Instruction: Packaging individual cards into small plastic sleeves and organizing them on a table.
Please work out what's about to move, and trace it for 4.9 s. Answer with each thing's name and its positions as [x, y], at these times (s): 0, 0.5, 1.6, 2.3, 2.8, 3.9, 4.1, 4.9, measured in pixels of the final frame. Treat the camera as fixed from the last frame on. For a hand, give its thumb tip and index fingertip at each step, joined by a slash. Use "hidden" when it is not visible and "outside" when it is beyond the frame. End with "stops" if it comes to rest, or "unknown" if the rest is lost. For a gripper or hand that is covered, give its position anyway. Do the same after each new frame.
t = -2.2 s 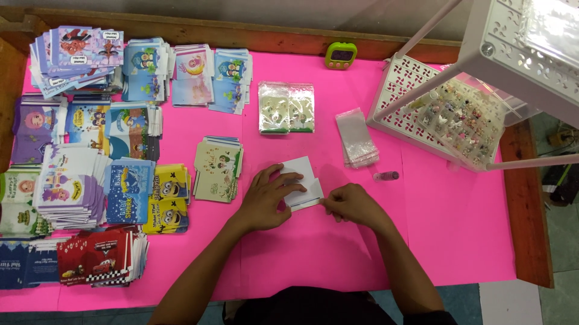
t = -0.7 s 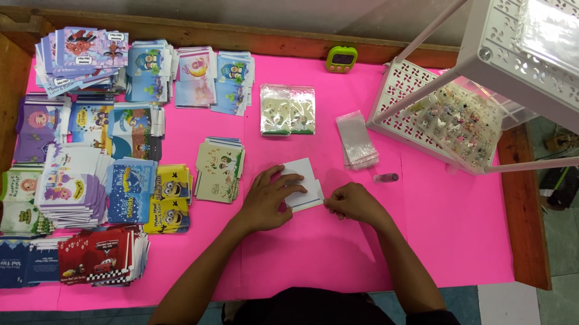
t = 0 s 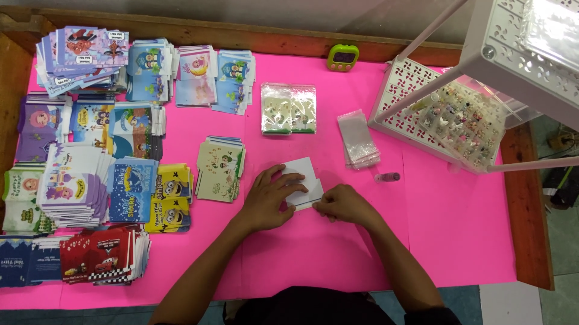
pale green illustrated card envelope with white inside: [299, 184] [301, 186] [304, 197] stops
left hand: [291, 209]/[303, 191] [307, 210]/[307, 191] [312, 190]/[314, 180] [310, 190]/[314, 185] [308, 192]/[313, 187] [306, 194]/[310, 187] stops
right hand: [317, 207]/[324, 217] [333, 184]/[334, 185] [324, 187]/[323, 182] [329, 186]/[324, 182] [331, 197]/[324, 189] [333, 200]/[318, 184] stops

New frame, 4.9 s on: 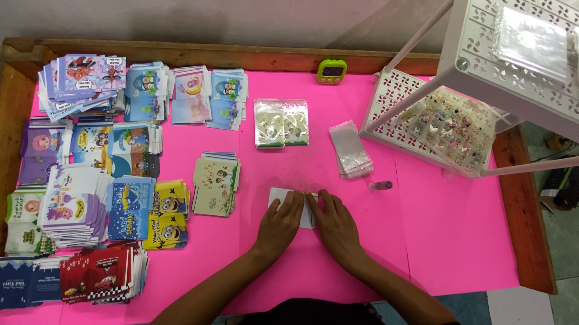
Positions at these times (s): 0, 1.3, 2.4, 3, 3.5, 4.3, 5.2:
pale green illustrated card envelope with white inside: [293, 208] [291, 207] [292, 208] [293, 207] [292, 208] [305, 171] [311, 179]
left hand: [294, 206]/[301, 197] [291, 208]/[300, 197] [293, 210]/[302, 196] [294, 209]/[302, 195] [292, 208]/[300, 195] [306, 213]/[302, 211] [304, 206]/[298, 205]
right hand: [323, 211]/[308, 194] [304, 192]/[308, 202] [307, 193]/[312, 201] [317, 192]/[323, 201] [317, 191]/[324, 200] [314, 191]/[314, 184] [298, 200]/[301, 202]

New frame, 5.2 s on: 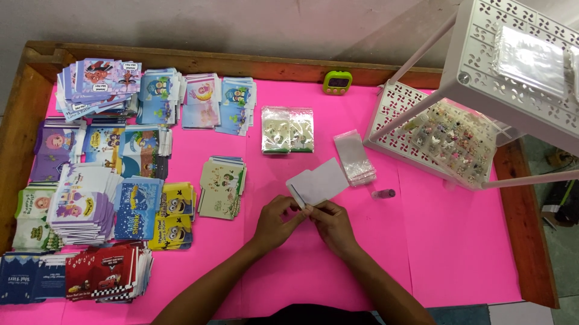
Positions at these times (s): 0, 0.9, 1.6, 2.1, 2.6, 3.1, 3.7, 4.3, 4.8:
pale green illustrated card envelope with white inside: [316, 185] [311, 188] [321, 192] [317, 193] [308, 187] [304, 197] stops
left hand: [308, 211]/[302, 210] [307, 212]/[301, 214] [302, 207]/[300, 199] [295, 198]/[299, 205] [288, 191]/[290, 202] [295, 194]/[296, 205] [298, 198]/[297, 194] stops
right hand: [302, 205]/[305, 207] [307, 209]/[305, 197] [299, 212]/[306, 218] [298, 213]/[307, 222] [322, 196]/[319, 186] [312, 203]/[314, 191] [306, 208]/[307, 197] [310, 212]/[313, 197] [307, 216]/[309, 200]

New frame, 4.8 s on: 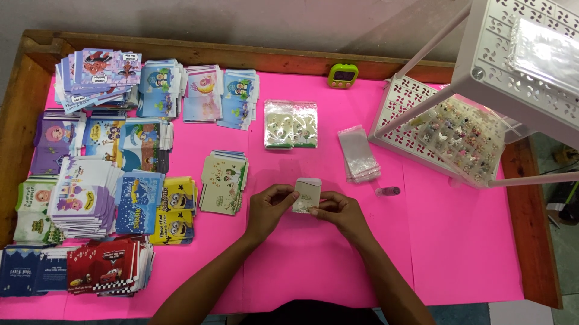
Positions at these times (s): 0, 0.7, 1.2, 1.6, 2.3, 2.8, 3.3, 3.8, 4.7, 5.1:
pale green illustrated card envelope with white inside: [307, 196] [310, 202] [311, 204] [312, 207] [307, 197] [306, 196] [309, 202] [304, 223] [307, 225] [304, 219]
left hand: [297, 194]/[295, 191] [301, 198]/[300, 195] [302, 200]/[301, 196] [302, 202]/[302, 198] [298, 195]/[296, 193] [296, 193]/[294, 192] [299, 200]/[297, 197] [303, 206]/[304, 204] [303, 205]/[304, 207] [300, 198]/[302, 201]
right hand: [310, 213]/[312, 197] [314, 201]/[315, 196] [317, 199]/[317, 197] [321, 198]/[323, 200] [310, 209]/[313, 195] [311, 208]/[314, 195] [317, 201]/[316, 201] [307, 216]/[305, 214] [308, 209]/[305, 214] [310, 209]/[310, 216]

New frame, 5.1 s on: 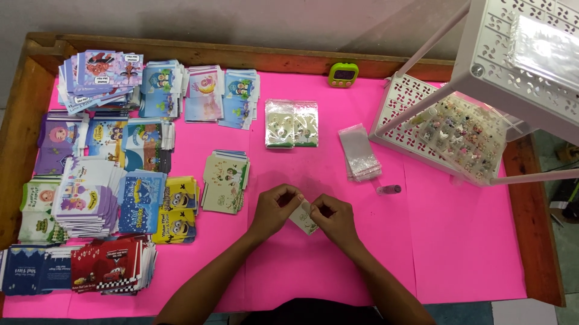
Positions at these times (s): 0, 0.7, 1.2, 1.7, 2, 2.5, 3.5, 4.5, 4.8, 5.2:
pale green illustrated card envelope with white inside: [305, 217] [310, 198] [311, 220] [311, 228] [309, 226] [295, 200] [315, 190] [313, 185] [311, 185] [318, 189]
left hand: [301, 196]/[303, 199] [300, 201]/[299, 201] [304, 202]/[306, 197] [308, 209]/[309, 209] [306, 203]/[305, 206] [281, 182]/[284, 185] [302, 202]/[301, 192] [302, 201]/[300, 191] [300, 199]/[296, 189] [304, 203]/[301, 191]
right hand: [312, 207]/[311, 214] [323, 196]/[313, 205] [317, 205]/[310, 216] [312, 210]/[313, 223] [313, 212]/[316, 224] [320, 199]/[317, 200] [310, 205]/[322, 183] [331, 195]/[345, 176] [322, 202]/[335, 178] [320, 202]/[331, 180]

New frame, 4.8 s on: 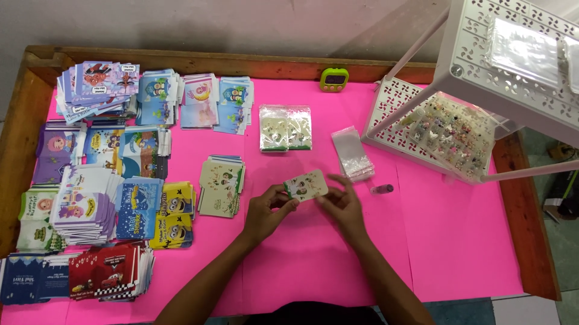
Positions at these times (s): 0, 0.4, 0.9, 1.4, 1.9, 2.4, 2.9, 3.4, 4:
pale green illustrated card envelope with white inside: [306, 186] [313, 190] [317, 207] [313, 215] [303, 209] [302, 191] [310, 190] [308, 190] [303, 191]
clear plastic sleeve: hidden hidden hidden hidden hidden hidden [351, 150] [322, 172] [273, 171]
left hand: [296, 201]/[292, 191] [299, 204]/[297, 193] [300, 209]/[302, 203] [303, 206]/[298, 199] [291, 195]/[290, 196] [286, 192]/[287, 188] [296, 205]/[297, 191] [298, 203]/[296, 183] [276, 184]/[273, 167]
right hand: [317, 202]/[329, 179] [315, 203]/[325, 181] [337, 189]/[334, 176] [310, 205]/[309, 201] [315, 203]/[312, 202] [324, 189]/[326, 188] [327, 178]/[346, 163] [309, 195]/[322, 171] [307, 199]/[316, 185]

